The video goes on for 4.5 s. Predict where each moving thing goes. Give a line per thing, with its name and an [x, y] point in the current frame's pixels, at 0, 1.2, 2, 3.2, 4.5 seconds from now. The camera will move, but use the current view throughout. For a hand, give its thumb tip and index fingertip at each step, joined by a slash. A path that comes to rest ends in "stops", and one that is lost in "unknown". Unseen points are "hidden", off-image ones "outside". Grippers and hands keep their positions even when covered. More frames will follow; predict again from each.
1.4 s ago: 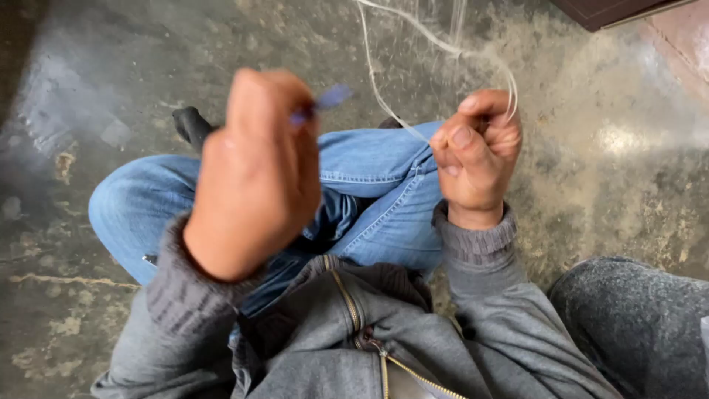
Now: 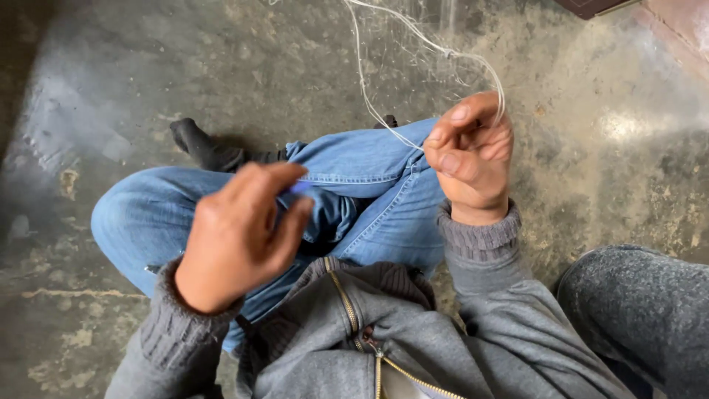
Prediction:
blue netting needle: [297, 188] [368, 144] [385, 121] [376, 214] [387, 214]
fishing net with white cord: [446, 52] [446, 65] [422, 72] [442, 70] [487, 76]
left hand: [306, 200]/[302, 174] [389, 148]/[397, 131] [423, 137]/[420, 144] [394, 206]/[404, 192] [378, 189]/[395, 181]
right hand: [443, 156]/[459, 121] [432, 150]/[453, 110] [430, 163]/[440, 121] [468, 144]/[483, 116] [473, 124]/[512, 95]

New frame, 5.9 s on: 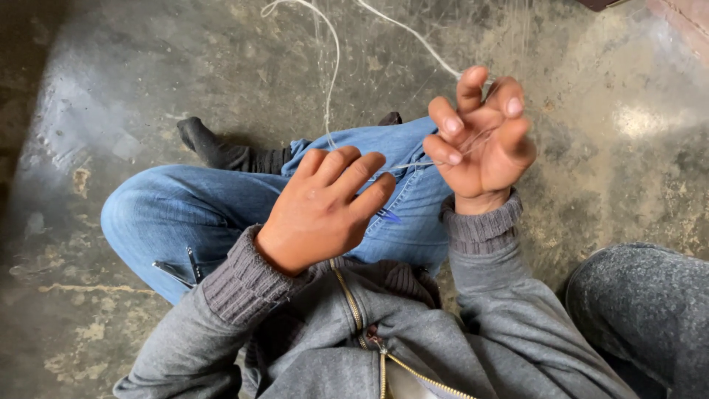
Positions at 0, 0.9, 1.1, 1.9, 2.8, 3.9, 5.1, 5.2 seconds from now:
blue netting needle: [384, 214] [479, 78] [454, 126] [375, 291] [422, 197] [379, 209] [376, 227] [377, 227]
fishing net with white cord: [456, 74] [479, 87] [462, 77] [447, 74] [417, 78] [434, 82] [430, 83] [428, 85]
left hand: [372, 191]/[390, 181] [454, 61]/[452, 61] [446, 111]/[418, 115] [380, 298]/[394, 296] [414, 201]/[436, 169] [375, 210]/[392, 185] [374, 220]/[390, 216] [375, 220]/[390, 218]
right hand: [520, 124]/[514, 118] [473, 156]/[490, 145] [469, 154]/[491, 149] [455, 148]/[467, 132] [448, 149]/[437, 144] [503, 130]/[463, 140] [493, 128]/[459, 136] [492, 128]/[459, 136]

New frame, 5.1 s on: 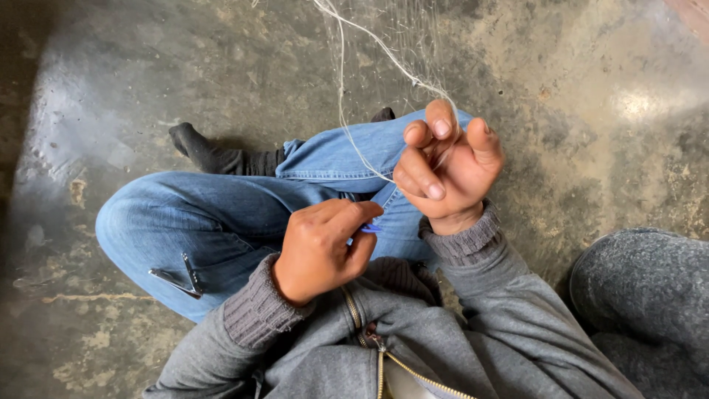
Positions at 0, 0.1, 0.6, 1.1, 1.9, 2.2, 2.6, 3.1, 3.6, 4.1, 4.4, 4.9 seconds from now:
blue netting needle: [368, 228] [368, 229] [371, 231] [377, 234] [358, 117] [378, 120] [424, 135] [108, 56] [277, 174] [402, 270] [404, 163] [405, 128]
fishing net with white cord: [415, 81] [413, 83] [412, 84] [414, 82] [442, 68] [419, 75] [391, 84] [423, 65] [417, 68] [440, 74] [468, 63] [405, 89]
left hand: [366, 222]/[381, 217] [366, 221]/[381, 219] [370, 225]/[381, 220] [379, 228]/[384, 226] [334, 103]/[352, 77] [359, 113]/[355, 121] [401, 141]/[415, 113] [128, 81]/[106, 66] [267, 168]/[273, 159] [396, 258]/[407, 254] [379, 184]/[388, 146] [392, 127]/[390, 113]
right hand: [481, 123]/[446, 133] [480, 124]/[447, 133] [474, 127]/[443, 136] [472, 128]/[446, 137] [457, 112]/[439, 123] [456, 119]/[443, 136] [431, 126]/[418, 143] [452, 105]/[422, 108] [450, 109]/[438, 106] [410, 168]/[427, 153] [463, 118]/[448, 133] [460, 119]/[447, 142]

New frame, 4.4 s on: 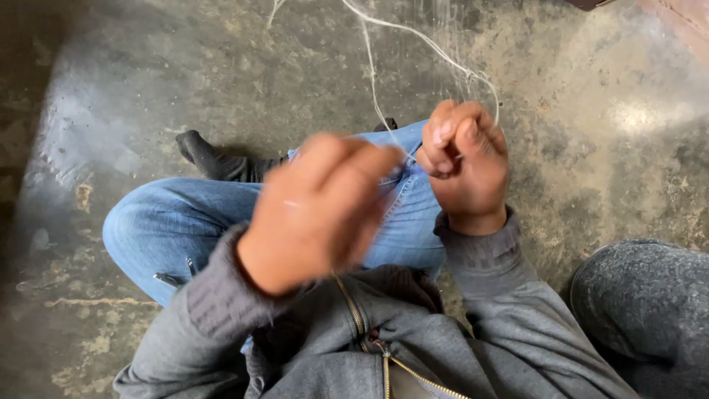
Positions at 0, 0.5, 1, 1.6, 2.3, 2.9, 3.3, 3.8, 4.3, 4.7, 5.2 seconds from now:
blue netting needle: [405, 168] [407, 135] [274, 123] [323, 207] [397, 164] [372, 189] [342, 178] [396, 103] [408, 97] [432, 181] [386, 279]
fishing net with white cord: [468, 73] [407, 98] [415, 82] [405, 71] [415, 74] [431, 69] [432, 75] [424, 80] [413, 89] [403, 91] [424, 83]
left hand: [382, 188]/[390, 151] [394, 133]/[392, 120] [282, 133]/[277, 102] [311, 209]/[314, 201] [388, 163]/[403, 137] [368, 170]/[375, 149] [360, 177]/[374, 134] [360, 95]/[371, 88] [374, 80]/[384, 78] [409, 192]/[449, 150] [431, 382]/[446, 380]
right hand: [463, 126]/[449, 140] [460, 127]/[448, 149] [461, 113]/[424, 124] [411, 132]/[390, 106] [480, 129]/[469, 123] [478, 108]/[471, 102] [490, 122]/[482, 116] [473, 128]/[465, 124] [461, 143]/[452, 140] [447, 157]/[441, 146] [486, 131]/[476, 125]

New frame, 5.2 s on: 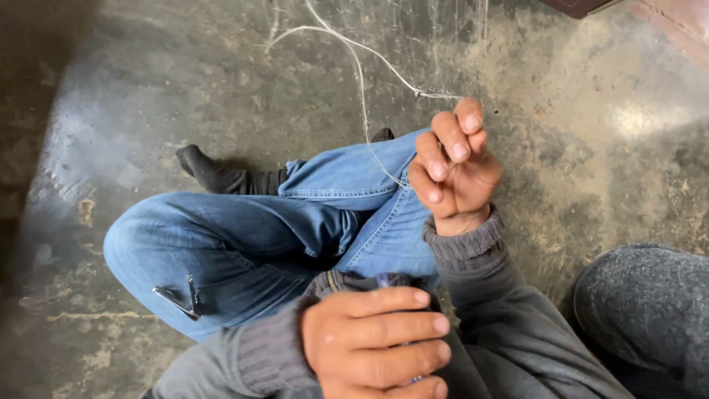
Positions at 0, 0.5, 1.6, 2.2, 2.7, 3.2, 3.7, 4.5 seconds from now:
blue netting needle: [384, 285] [414, 259] [375, 230] [395, 216] [403, 229] [396, 293] [388, 372] [401, 335]
fishing net with white cord: [418, 93] [416, 94] [426, 94] [433, 92] [418, 96] [400, 84] [395, 93] [395, 89]
left hand: [431, 387]/[445, 384] [413, 264]/[430, 252] [375, 224]/[389, 214] [398, 218]/[410, 207] [403, 230]/[416, 218] [350, 394]/[362, 378] [383, 358]/[409, 352] [391, 331]/[416, 322]
right hand: [479, 138]/[469, 133] [450, 165]/[457, 120] [492, 149]/[482, 132] [539, 156]/[520, 153] [526, 164]/[508, 160] [486, 138]/[478, 134] [488, 149]/[477, 146] [490, 143]/[486, 142]

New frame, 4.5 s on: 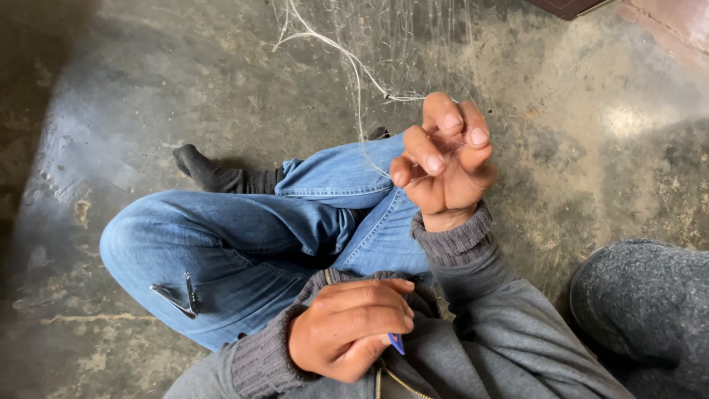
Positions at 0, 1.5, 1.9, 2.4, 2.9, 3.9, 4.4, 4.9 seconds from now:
blue netting needle: [395, 341] [384, 345] [400, 356] [564, 309] [352, 133] [366, 170] [253, 240] [194, 346]
fishing net with white cord: [387, 96] [386, 98] [386, 100] [388, 100] [380, 101] [364, 110] [366, 109] [389, 103]
left hand: [386, 338]/[410, 327] [379, 344]/[396, 330] [393, 353]/[411, 339] [548, 314]/[572, 295] [308, 124]/[346, 113] [343, 161]/[347, 157] [295, 228]/[286, 210] [228, 353]/[234, 337]
right hand: [481, 149]/[478, 148] [460, 150]/[454, 147] [459, 159]/[452, 153] [408, 156]/[411, 142] [441, 142]/[429, 141] [445, 151]/[430, 153] [419, 144]/[405, 145] [438, 172]/[443, 159]

